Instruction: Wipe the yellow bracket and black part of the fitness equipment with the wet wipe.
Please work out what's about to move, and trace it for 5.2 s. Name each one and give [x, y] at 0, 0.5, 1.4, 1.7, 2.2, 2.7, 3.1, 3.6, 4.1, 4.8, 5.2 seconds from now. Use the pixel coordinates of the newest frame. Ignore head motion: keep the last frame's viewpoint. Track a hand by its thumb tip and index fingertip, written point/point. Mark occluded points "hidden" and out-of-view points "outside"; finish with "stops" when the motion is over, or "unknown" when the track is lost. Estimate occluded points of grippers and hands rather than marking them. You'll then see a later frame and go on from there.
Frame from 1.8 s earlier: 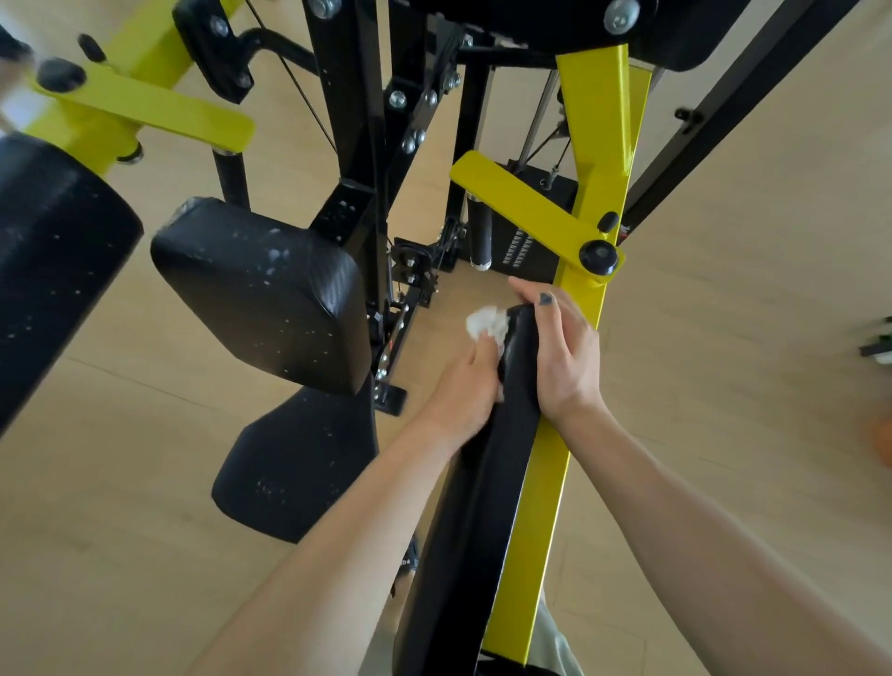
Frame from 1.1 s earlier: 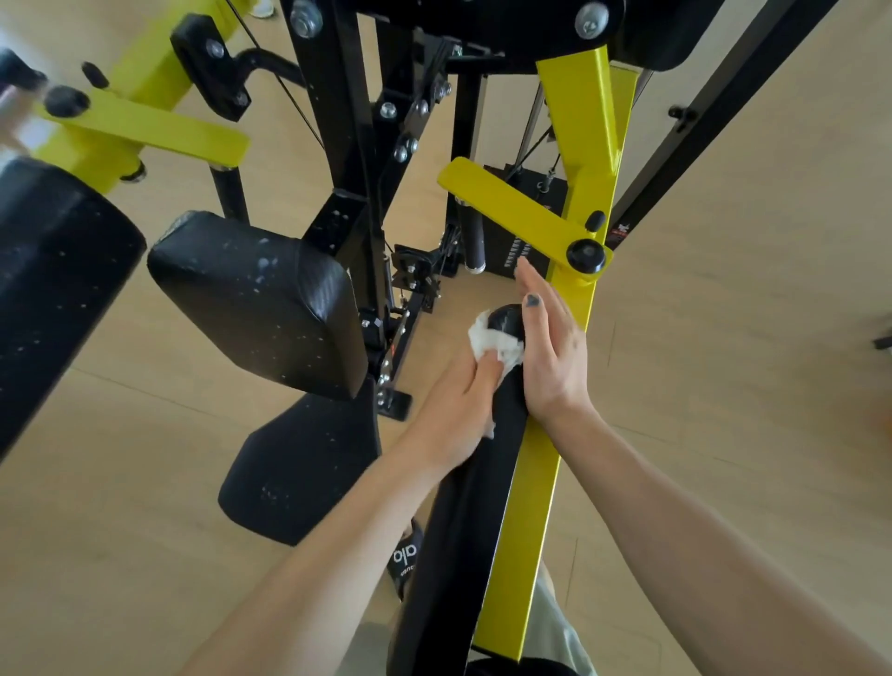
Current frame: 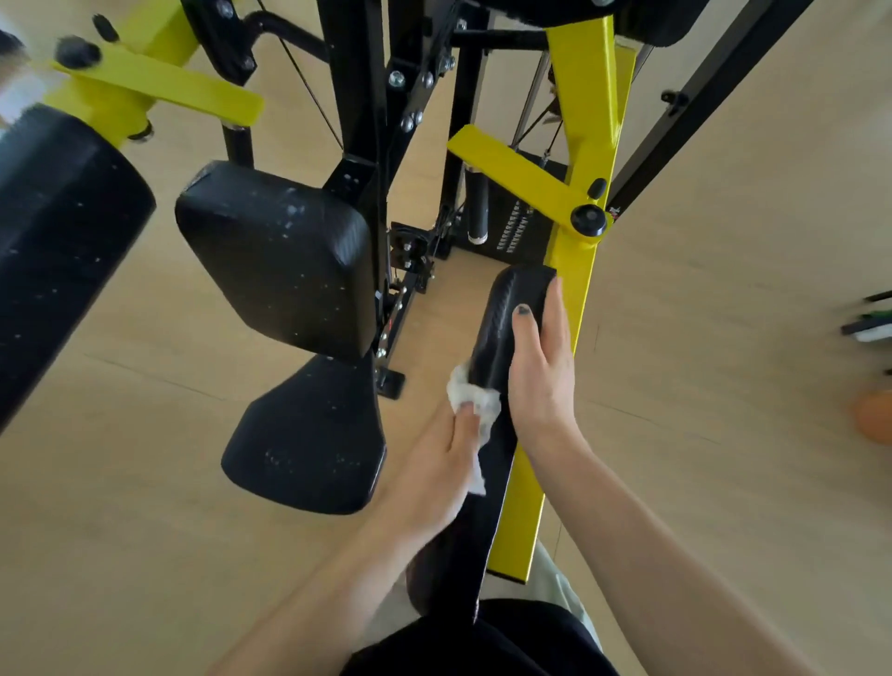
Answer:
white wet wipe: [475, 407] [438, 489] [409, 550] [414, 531] [480, 392] [493, 358] [510, 257] [462, 362] [312, 185] [331, 218] [268, 200]
left hand: [473, 399]/[493, 394] [432, 490]/[464, 481] [411, 561]/[441, 573] [416, 543]/[443, 544] [478, 396]/[487, 361] [491, 358]/[491, 314] [506, 256]/[533, 289] [471, 358]/[498, 367] [282, 196]/[295, 143] [309, 251]/[327, 189] [244, 208]/[262, 172]
right hand: [523, 307]/[558, 272] [519, 322]/[554, 285] [500, 387]/[538, 344] [498, 390]/[539, 347] [515, 388]/[535, 345] [518, 387]/[535, 344] [544, 316]/[551, 282] [541, 291]/[560, 251] [406, 224]/[432, 181] [358, 194]/[354, 200] [373, 196]/[350, 201]

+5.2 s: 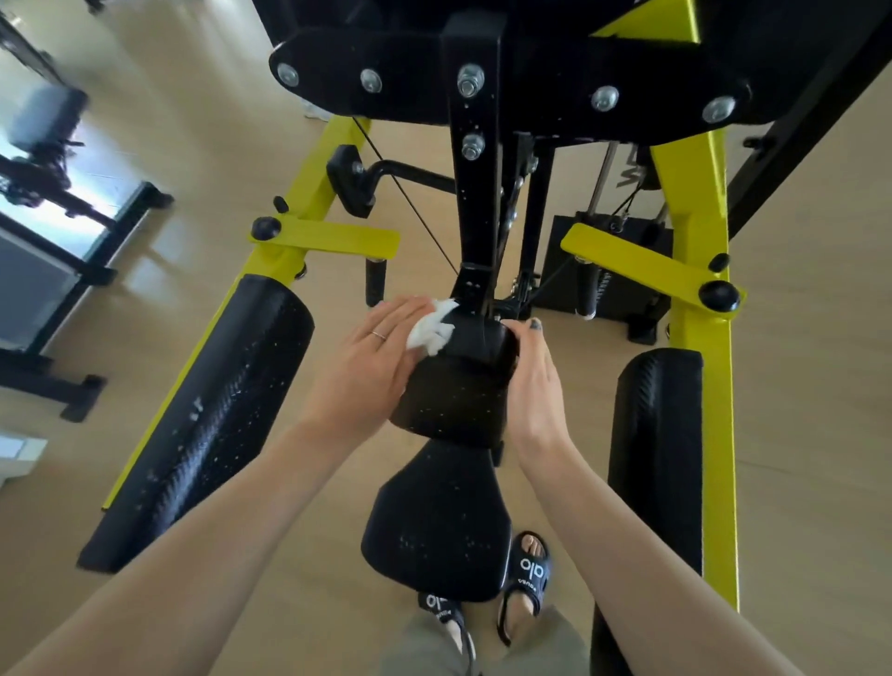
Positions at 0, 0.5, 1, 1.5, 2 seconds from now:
white wet wipe: [432, 329] [427, 333] [428, 317] [382, 388] [376, 347]
left hand: [418, 340]/[424, 305] [416, 344]/[423, 305] [412, 323]/[420, 294] [365, 359]/[397, 357] [354, 342]/[378, 330]

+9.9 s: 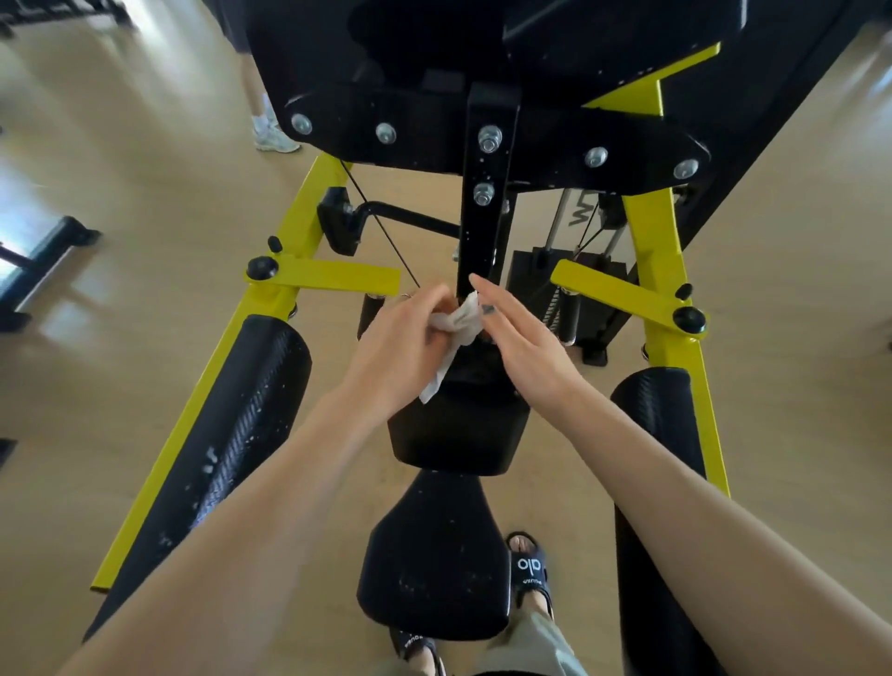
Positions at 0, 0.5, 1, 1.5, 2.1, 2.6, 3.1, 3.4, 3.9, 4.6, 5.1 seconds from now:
white wet wipe: [456, 332] [479, 306] [470, 315] [471, 306] [471, 295] [465, 293] [463, 246] [475, 254] [473, 261] [476, 289] [449, 178]
left hand: [442, 327]/[451, 328] [477, 293]/[472, 287] [469, 315]/[473, 306] [461, 366]/[461, 365] [460, 298]/[461, 301] [450, 294]/[446, 288] [452, 233]/[456, 236] [475, 243]/[479, 241] [460, 240]/[472, 243] [459, 243]/[453, 264] [447, 188]/[457, 184]
right hand: [485, 301]/[471, 277] [494, 268]/[473, 287] [486, 298]/[475, 304] [492, 320]/[468, 370] [479, 295]/[463, 298] [479, 276]/[465, 292] [514, 235]/[488, 244] [515, 226]/[496, 221] [515, 218]/[486, 219] [515, 215]/[486, 218] [513, 224]/[488, 220]

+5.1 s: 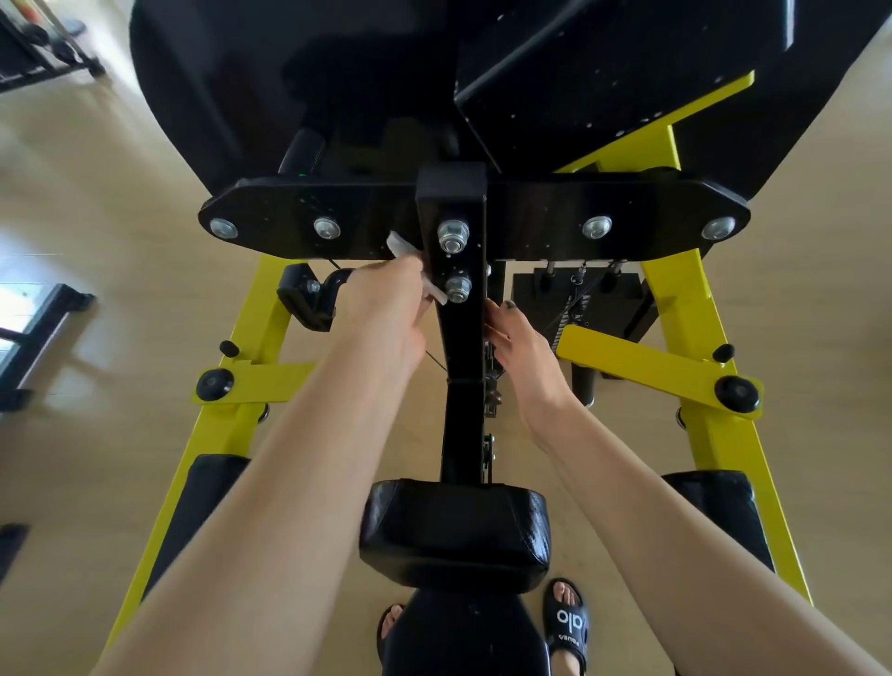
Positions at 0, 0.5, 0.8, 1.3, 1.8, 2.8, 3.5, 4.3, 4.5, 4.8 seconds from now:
white wet wipe: [415, 266] [450, 264] [509, 260] [437, 265] [438, 278] [412, 265] [368, 231] [348, 250] [374, 239] [351, 251]
left hand: [415, 277]/[426, 273] [455, 257]/[434, 269] [510, 260]/[485, 262] [440, 267]/[418, 261] [439, 275]/[421, 284] [407, 271]/[398, 271] [348, 236]/[341, 246] [361, 247]/[366, 259] [396, 253]/[403, 267] [366, 248]/[369, 268]
right hand: [501, 309]/[469, 308] [492, 299]/[472, 302] [484, 317]/[463, 325] [493, 299]/[474, 303] [501, 303]/[471, 305] [516, 284]/[478, 300] [404, 153]/[405, 194] [409, 154]/[404, 180] stops

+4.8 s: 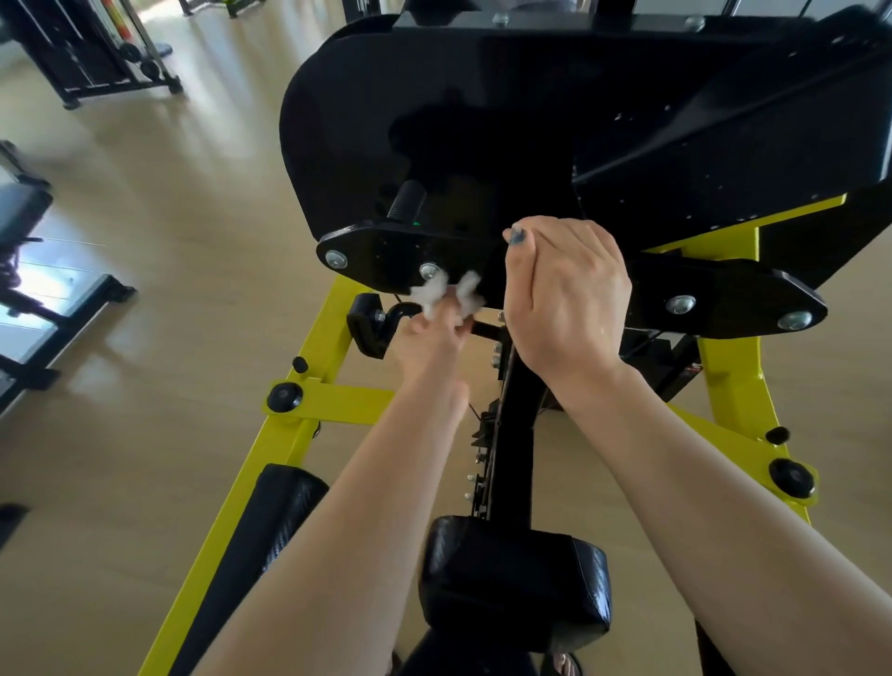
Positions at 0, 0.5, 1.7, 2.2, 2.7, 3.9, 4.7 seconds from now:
white wet wipe: [446, 293] [394, 247] [434, 253] [415, 230] [399, 234] [638, 240] [640, 279]
left hand: [461, 292]/[458, 310] [405, 241]/[400, 259] [430, 272]/[415, 267] [412, 252]/[396, 243] [380, 239]/[390, 224] [644, 244]/[646, 222] [607, 222]/[612, 247]
right hand: [541, 224]/[520, 245] [538, 226]/[519, 239] [541, 225]/[520, 237] [540, 225]/[520, 237] [540, 224]/[519, 235] [697, 259]/[654, 237] [621, 290]/[642, 281]

